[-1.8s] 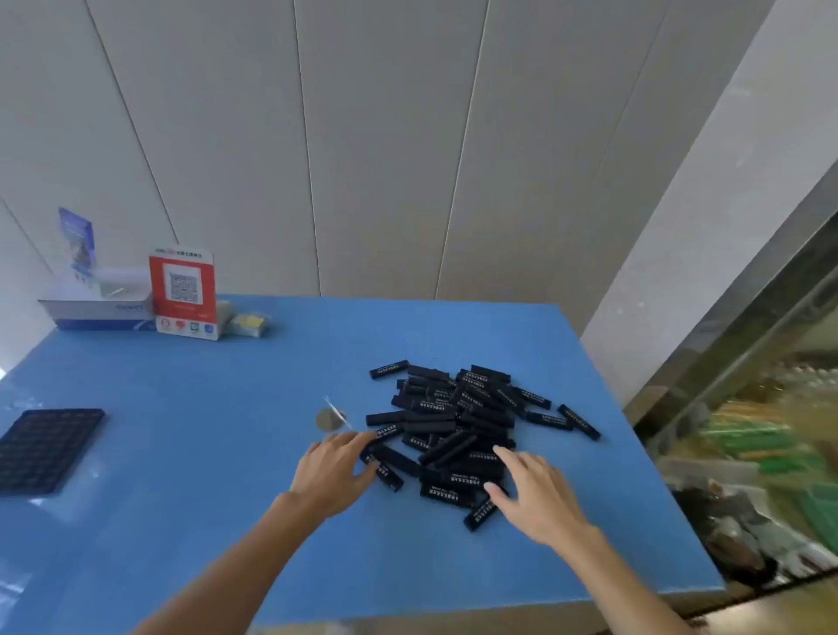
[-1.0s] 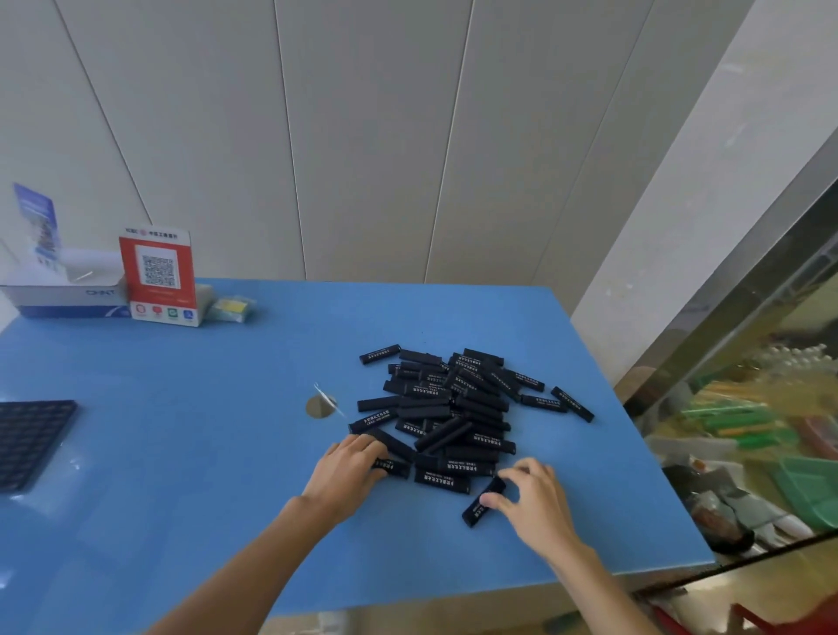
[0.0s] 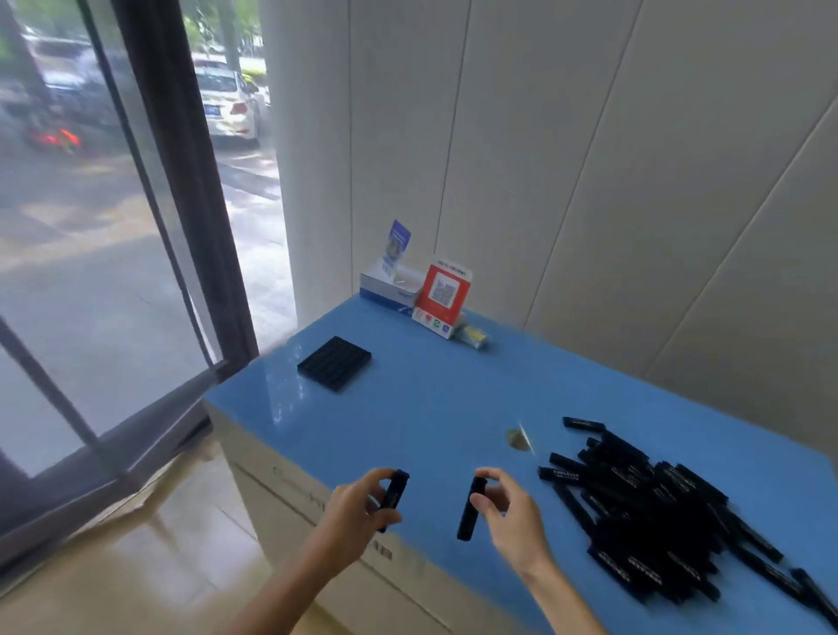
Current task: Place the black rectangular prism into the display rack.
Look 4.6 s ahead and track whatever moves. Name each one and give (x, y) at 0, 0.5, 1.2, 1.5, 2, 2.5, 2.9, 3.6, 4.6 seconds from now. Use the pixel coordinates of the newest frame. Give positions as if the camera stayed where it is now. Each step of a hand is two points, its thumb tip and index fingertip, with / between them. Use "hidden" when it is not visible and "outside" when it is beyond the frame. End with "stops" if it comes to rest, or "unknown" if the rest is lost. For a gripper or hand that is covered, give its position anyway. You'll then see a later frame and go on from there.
black rectangular prism: (393, 494) (262, 399) (319, 324) (334, 320) (337, 324) stops
black rectangular prism: (471, 508) (329, 411) (355, 333) (350, 324) (349, 326) stops
left hand: (396, 516)/(402, 479) (267, 415)/(273, 384) (318, 336)/(322, 320) (330, 328)/(334, 316) (333, 331)/(339, 319) (333, 320)/(341, 305) (358, 362)/(368, 341) (505, 554)/(521, 528) (609, 570)/(608, 557)
right hand: (473, 499)/(469, 481) (331, 404)/(334, 399) (356, 331)/(362, 324) (353, 324)/(355, 318) (348, 325)/(350, 319) (347, 332)/(366, 321) (392, 378)/(420, 366) outside/(636, 629) (661, 584)/(660, 560)

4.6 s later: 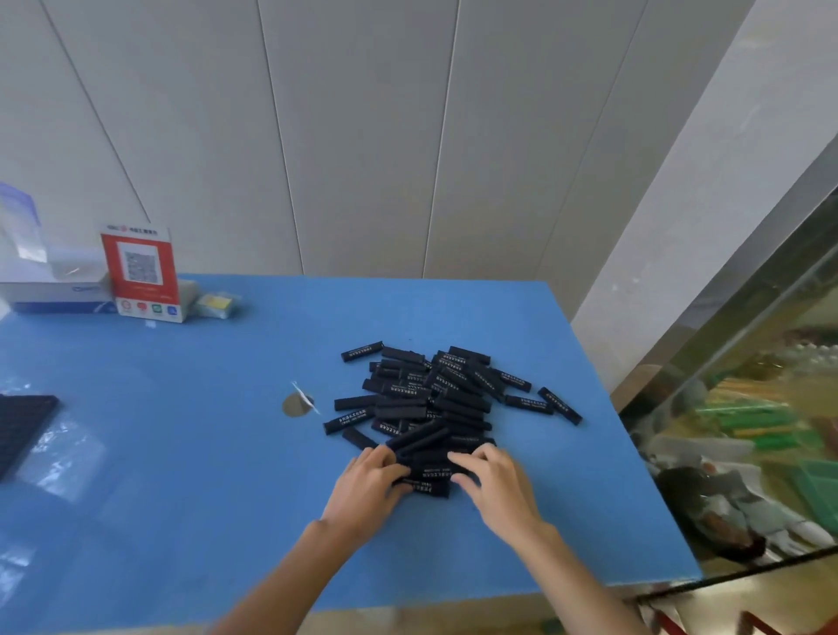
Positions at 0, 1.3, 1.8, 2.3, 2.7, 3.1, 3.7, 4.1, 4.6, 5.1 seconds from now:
black rectangular prism: (423, 487) (154, 522) outside outside outside outside outside stops
black rectangular prism: (441, 471) (224, 471) (14, 465) (5, 369) (9, 367) (9, 375) (5, 377) outside (9, 381) (9, 384)
left hand: (410, 491)/(407, 478) (148, 547)/(150, 535) outside outside outside outside outside/(6, 371) outside outside outside/(17, 330)
right hand: (452, 475)/(448, 453) (234, 463)/(228, 456) (17, 452)/(14, 432) (6, 360)/(5, 347) (6, 362)/(10, 353) (3, 376)/(2, 366) outside outside outside (15, 365)/(52, 326)

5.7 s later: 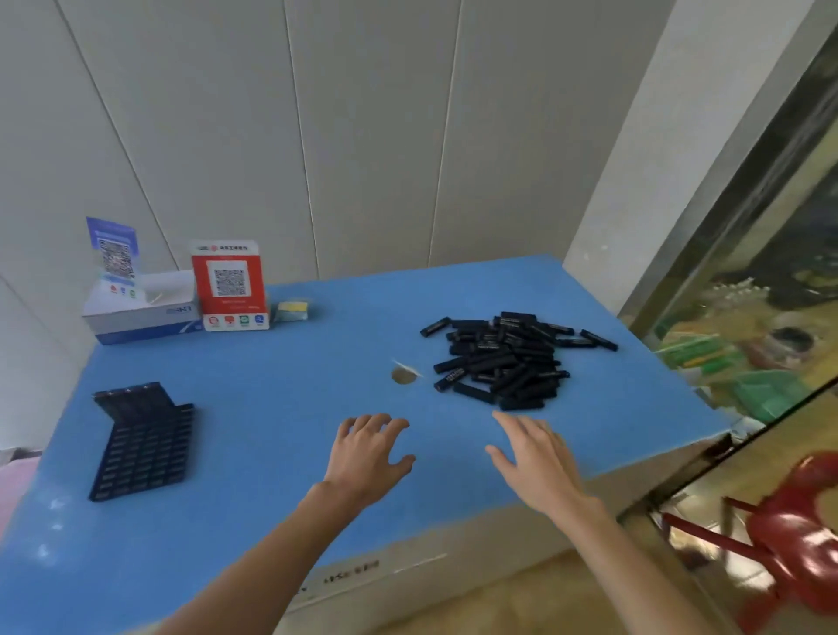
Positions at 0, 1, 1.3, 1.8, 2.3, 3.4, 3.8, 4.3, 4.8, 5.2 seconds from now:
black rectangular prism: (450, 380) (466, 365) (469, 367) (516, 376) (470, 418) (146, 424) (125, 380) (93, 378) (44, 398) (52, 401)
black rectangular prism: hidden (548, 374) (554, 373) (579, 357) (511, 380) (225, 385) (208, 364) (186, 384) (177, 389) (178, 391)
left hand: (415, 451)/(408, 416) (448, 378)/(457, 364) (449, 385)/(456, 368) (500, 392)/(503, 374) (451, 437)/(451, 410) (143, 436)/(149, 403) (136, 393)/(135, 368) (109, 390)/(125, 363) (80, 409)/(87, 384) (84, 413)/(88, 395)
right hand: (488, 441)/(495, 406) (565, 367)/(559, 352) (564, 374)/(556, 361) (589, 357)/(584, 353) (522, 380)/(517, 376) (237, 384)/(230, 379) (214, 364)/(207, 357) (186, 383)/(181, 374) (173, 389)/(171, 382) (173, 390)/(172, 383)

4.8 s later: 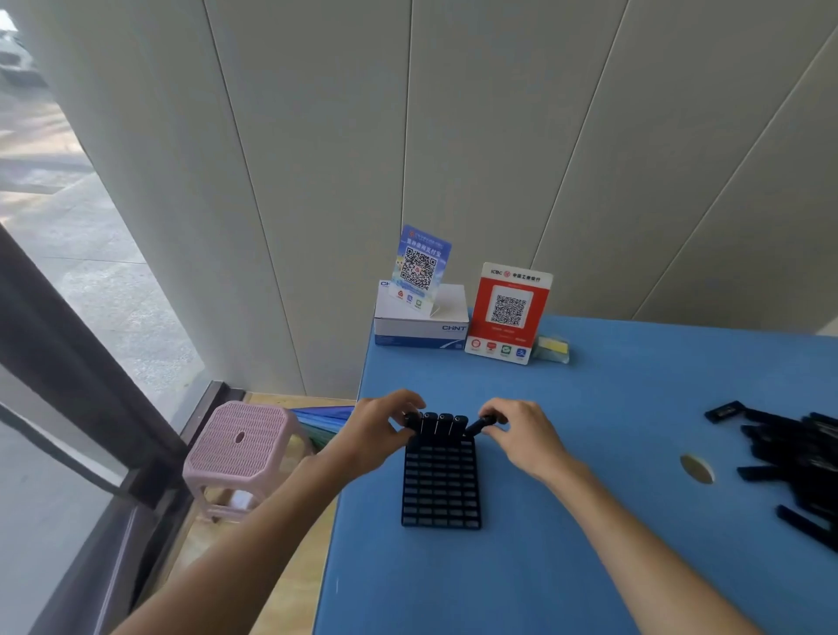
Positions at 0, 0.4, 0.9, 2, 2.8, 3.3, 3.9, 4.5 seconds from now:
black rectangular prism: (411, 423) (413, 426) (414, 429) (414, 426) (440, 442) (456, 453) hidden hidden
left hand: (412, 430)/(421, 406) (410, 433)/(417, 417) (409, 433)/(416, 415) (409, 423)/(419, 410) (438, 436)/(443, 404) (650, 525)/(636, 483) outside/(837, 545) (820, 538)/(826, 521)
right hand: (482, 428)/(479, 419) (481, 428)/(478, 419) (470, 430)/(466, 413) (458, 430)/(455, 416) (477, 421)/(481, 393) (753, 536)/(754, 488) outside outside

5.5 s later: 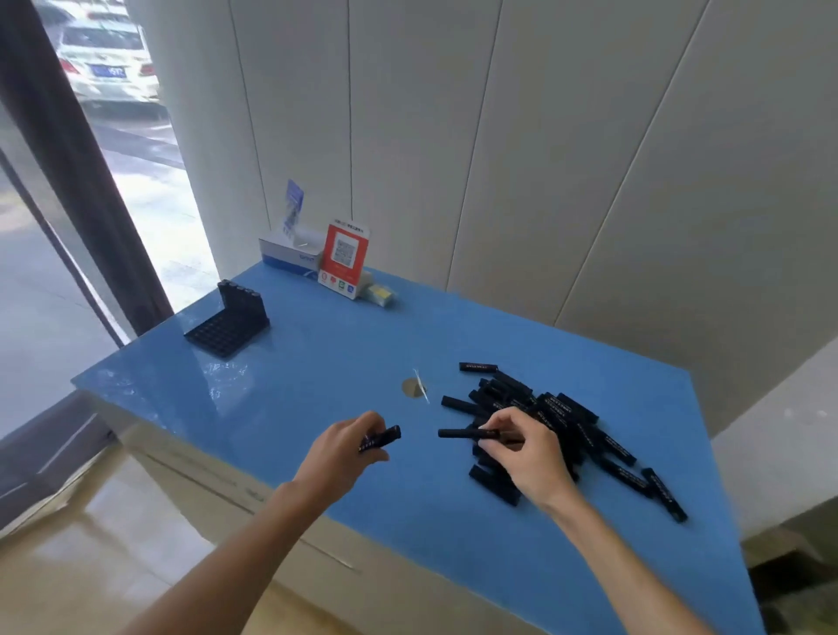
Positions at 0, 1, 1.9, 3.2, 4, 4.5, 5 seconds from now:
black rectangular prism: (381, 439) (195, 321) (189, 269) (217, 278) (219, 277) (211, 282) (203, 286)
black rectangular prism: (467, 433) (251, 322) (230, 272) (224, 279) (222, 279) (217, 284) (211, 290)
left hand: (387, 450)/(376, 432) (211, 338)/(217, 308) (201, 277)/(213, 263) (230, 292)/(234, 282) (228, 296)/(230, 288) (222, 306)/(236, 284) (275, 378)/(288, 356)
right hand: (482, 444)/(486, 436) (267, 330)/(258, 317) (232, 282)/(239, 275) (234, 297)/(238, 287) (234, 302)/(236, 292) (253, 310)/(274, 296) (326, 388)/(355, 369)

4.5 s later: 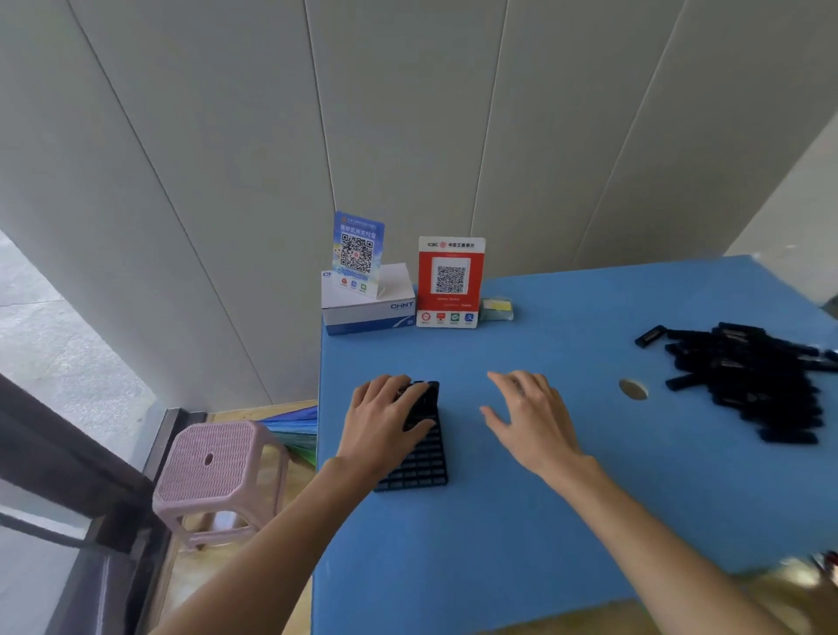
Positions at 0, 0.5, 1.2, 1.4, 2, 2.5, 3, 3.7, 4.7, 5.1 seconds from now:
black rectangular prism: hidden hidden hidden hidden (780, 410) (784, 413) (794, 427) (730, 503) (404, 441) (399, 406)
black rectangular prism: hidden hidden hidden hidden (823, 411) (809, 407) outside (790, 483) (473, 400) (454, 391)
left hand: (429, 426)/(423, 388) (603, 477)/(596, 442) (795, 452)/(779, 424) (795, 427)/(786, 403) (770, 423)/(767, 404) (778, 426)/(774, 404) (798, 442)/(788, 417) (737, 520)/(730, 452) (415, 449)/(406, 423) (407, 411)/(392, 394)
right hand: (485, 410)/(493, 378) (712, 456)/(706, 416) outside outside (827, 413)/(808, 392) (813, 411)/(799, 395) outside (778, 454)/(775, 448) (474, 394)/(473, 385) (448, 397)/(449, 390)

